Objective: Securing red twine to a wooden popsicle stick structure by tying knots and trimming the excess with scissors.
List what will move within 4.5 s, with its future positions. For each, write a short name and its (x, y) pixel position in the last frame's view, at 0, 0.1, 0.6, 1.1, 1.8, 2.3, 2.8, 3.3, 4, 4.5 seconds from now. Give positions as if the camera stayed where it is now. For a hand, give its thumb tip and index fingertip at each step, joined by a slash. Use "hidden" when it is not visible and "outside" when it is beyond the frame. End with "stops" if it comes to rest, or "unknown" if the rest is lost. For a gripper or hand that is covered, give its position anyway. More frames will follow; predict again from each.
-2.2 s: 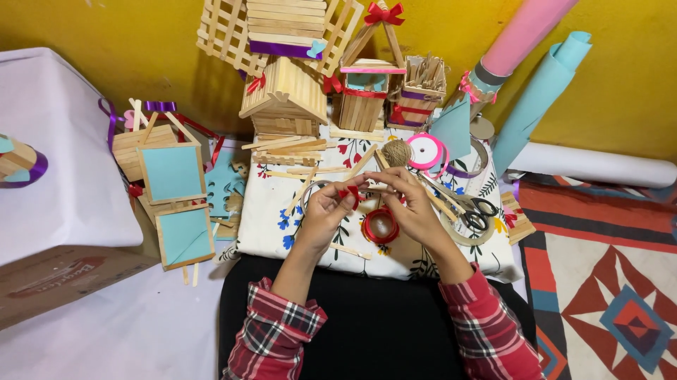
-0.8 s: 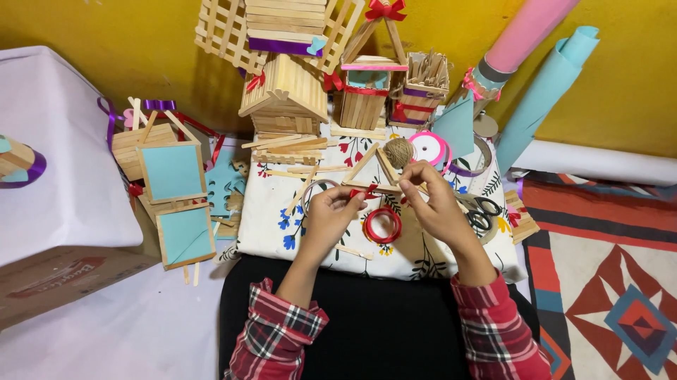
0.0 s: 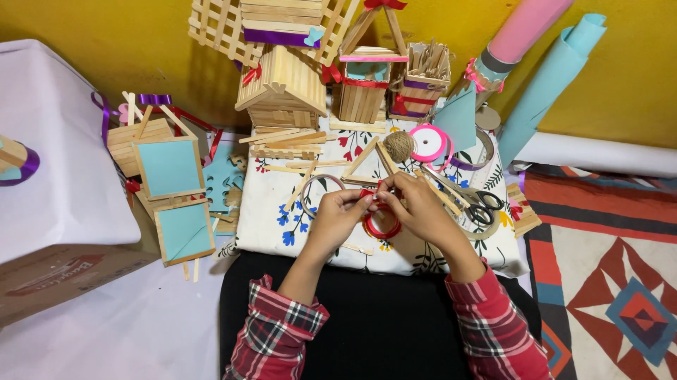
right hand: (382, 195)/(383, 195) (382, 195)/(383, 195) (381, 197)/(381, 195) (375, 203)/(387, 169) (380, 195)/(400, 170) (381, 190)/(400, 169) (373, 192)/(371, 187) (375, 196)/(374, 192) stops

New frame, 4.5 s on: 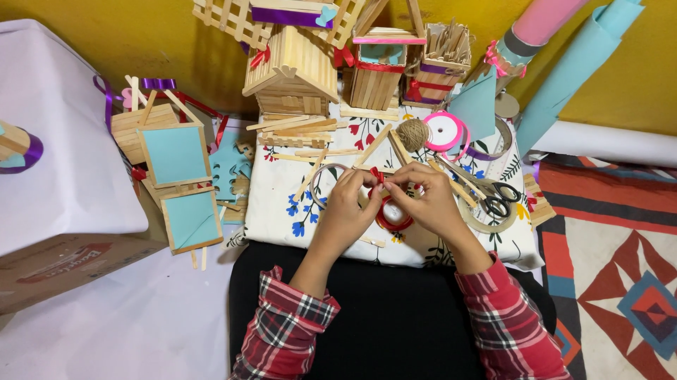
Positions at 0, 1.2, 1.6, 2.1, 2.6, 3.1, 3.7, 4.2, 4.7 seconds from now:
red ribbon bow: (378, 176) (379, 178) (386, 179) (387, 179) (378, 182) (366, 182) (379, 192) (387, 181) (417, 153)
popsicle stick triangle: (384, 153) (384, 153) (384, 153) (384, 153) (384, 153) (384, 153) (384, 153) (384, 153) (393, 167)
left hand: (379, 188)/(379, 188) (380, 190)/(379, 187) (383, 189)/(385, 185) (384, 190)/(384, 187) (370, 185)/(379, 184) (364, 180)/(385, 184) (377, 186)/(377, 190) (359, 170)/(374, 180) (370, 171)/(369, 168)
right hand: (389, 187)/(386, 182) (390, 187)/(387, 185) (411, 174)/(413, 175) (410, 176)/(401, 173) (402, 179)/(394, 170) (390, 187)/(389, 185) (385, 198)/(383, 180) (390, 189)/(388, 179) (411, 170)/(411, 161)

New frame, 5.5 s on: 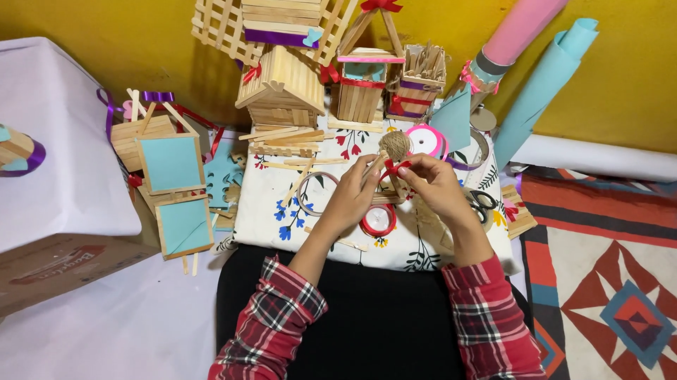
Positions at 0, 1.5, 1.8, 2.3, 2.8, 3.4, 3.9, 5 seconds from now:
red ribbon bow: (394, 168) (389, 162) (390, 162) (394, 164) (393, 171) (390, 172) (388, 167) (378, 174)
popsicle stick triangle: (381, 182) (391, 188) (390, 190) (392, 190) (390, 190) (386, 193) (384, 196) (381, 196)
left hand: (375, 171)/(380, 159) (388, 167)/(390, 169) (384, 169)/(391, 164) (383, 170)/(388, 157) (386, 171)/(400, 155) (384, 166)/(382, 173) (382, 167)/(379, 163) (373, 166)/(372, 177)
right hand: (399, 174)/(398, 169) (391, 166)/(410, 143) (400, 167)/(402, 158) (396, 169)/(399, 158) (390, 175)/(395, 163) (386, 175)/(390, 165) (386, 175)/(390, 163) (378, 169)/(385, 163)

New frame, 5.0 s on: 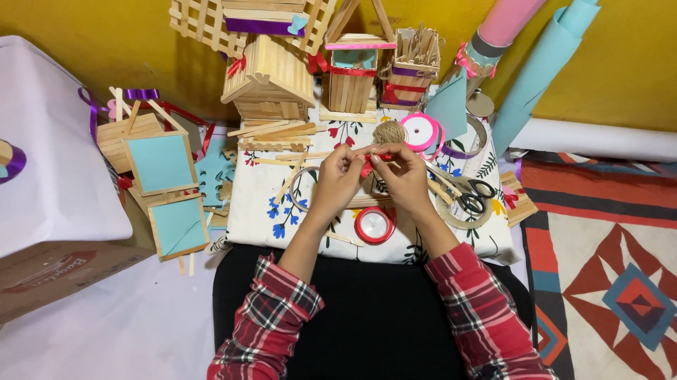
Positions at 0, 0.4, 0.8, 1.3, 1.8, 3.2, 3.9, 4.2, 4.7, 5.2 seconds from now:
left hand: (363, 157)/(363, 168) (374, 162)/(367, 157) (368, 159)/(360, 156) (370, 160)/(360, 153) (376, 165)/(367, 151) (380, 169)/(375, 154) (374, 162)/(369, 157) (369, 156)/(362, 167) (377, 167)/(368, 153) (370, 168)/(366, 157)
right hand: (369, 159)/(376, 152) (372, 161)/(379, 147) (376, 161)/(381, 163) (373, 164)/(379, 171) (383, 156)/(382, 154) (387, 165)/(384, 157) (384, 164)/(388, 152) (378, 168)/(384, 160) (379, 175)/(387, 144) (381, 168)/(383, 159)

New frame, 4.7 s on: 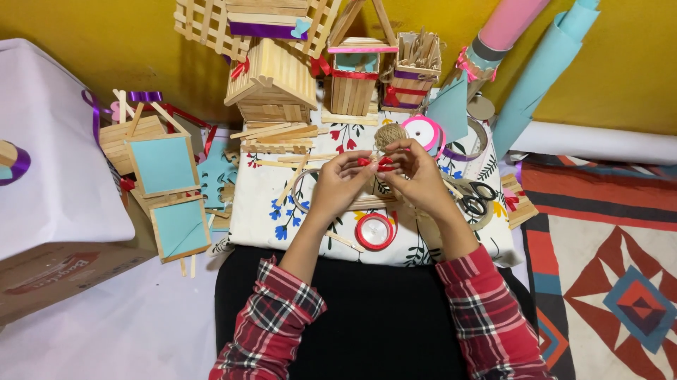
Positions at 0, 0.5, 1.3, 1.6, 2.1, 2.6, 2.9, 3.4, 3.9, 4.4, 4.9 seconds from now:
red ribbon bow: (374, 163) (374, 167) (370, 161) (367, 160) (379, 131) (378, 110) (364, 128) (361, 133) stops
popsicle stick triangle: (372, 190) (370, 190) (368, 191) (366, 190) (373, 161) (374, 145) (369, 162) stops
single popsicle stick: (341, 241) (341, 241) (341, 241) (341, 241) (341, 241) (341, 241) (341, 241) (341, 241) (323, 229) (335, 212) (356, 184)
left hand: (378, 169)/(370, 155) (372, 170)/(368, 159) (366, 167)/(360, 169) (365, 181)/(355, 159) (365, 179)/(366, 155) (345, 169)/(338, 160) (340, 194)/(331, 170) (318, 194)/(311, 168) (285, 184)/(283, 179) (292, 186)/(289, 179) (346, 191)/(352, 191)
right hand: (380, 177)/(388, 146) (382, 170)/(384, 161) (376, 178)/(382, 173) (378, 186)/(385, 168) (384, 172)/(389, 146) (386, 151)/(392, 131) (384, 160)/(386, 149) (387, 161)/(385, 154) (344, 241)/(353, 225) (358, 220)/(365, 216) (372, 182)/(375, 180)

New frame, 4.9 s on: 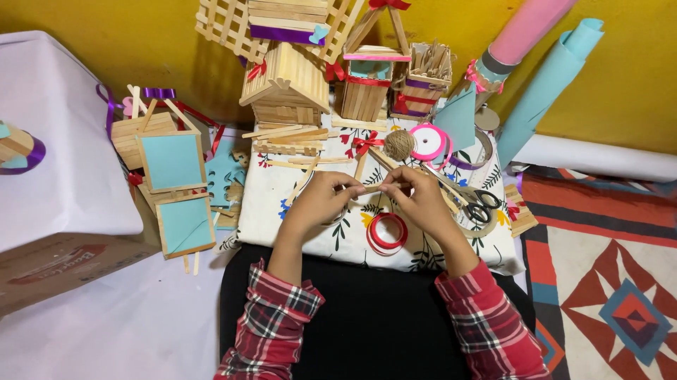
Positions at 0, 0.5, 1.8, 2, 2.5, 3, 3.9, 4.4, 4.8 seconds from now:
red ribbon spool: (387, 231) (376, 228) (429, 217) stops
pink ribbon spool: (427, 141) (427, 141) (428, 141) (424, 143) (420, 145) (454, 139) (374, 217) (377, 211) (382, 225)
single popsicle stick: (368, 189) (298, 159) (319, 178) stops
left hand: (356, 196)/(362, 196) (300, 189)/(288, 178) (303, 176)/(301, 170) (313, 167)/(313, 162) (372, 188)/(374, 186) (364, 172)/(362, 157) (370, 205)/(373, 200) (367, 207)/(365, 172) (372, 217)/(377, 203)
right hand: (382, 188)/(385, 186) (379, 253)/(369, 218) (440, 149)/(448, 144) (434, 152)/(443, 152) (428, 148)/(438, 154) (466, 146)/(475, 138) (419, 204)/(415, 201) (431, 174)/(428, 174) (496, 154)/(487, 140)

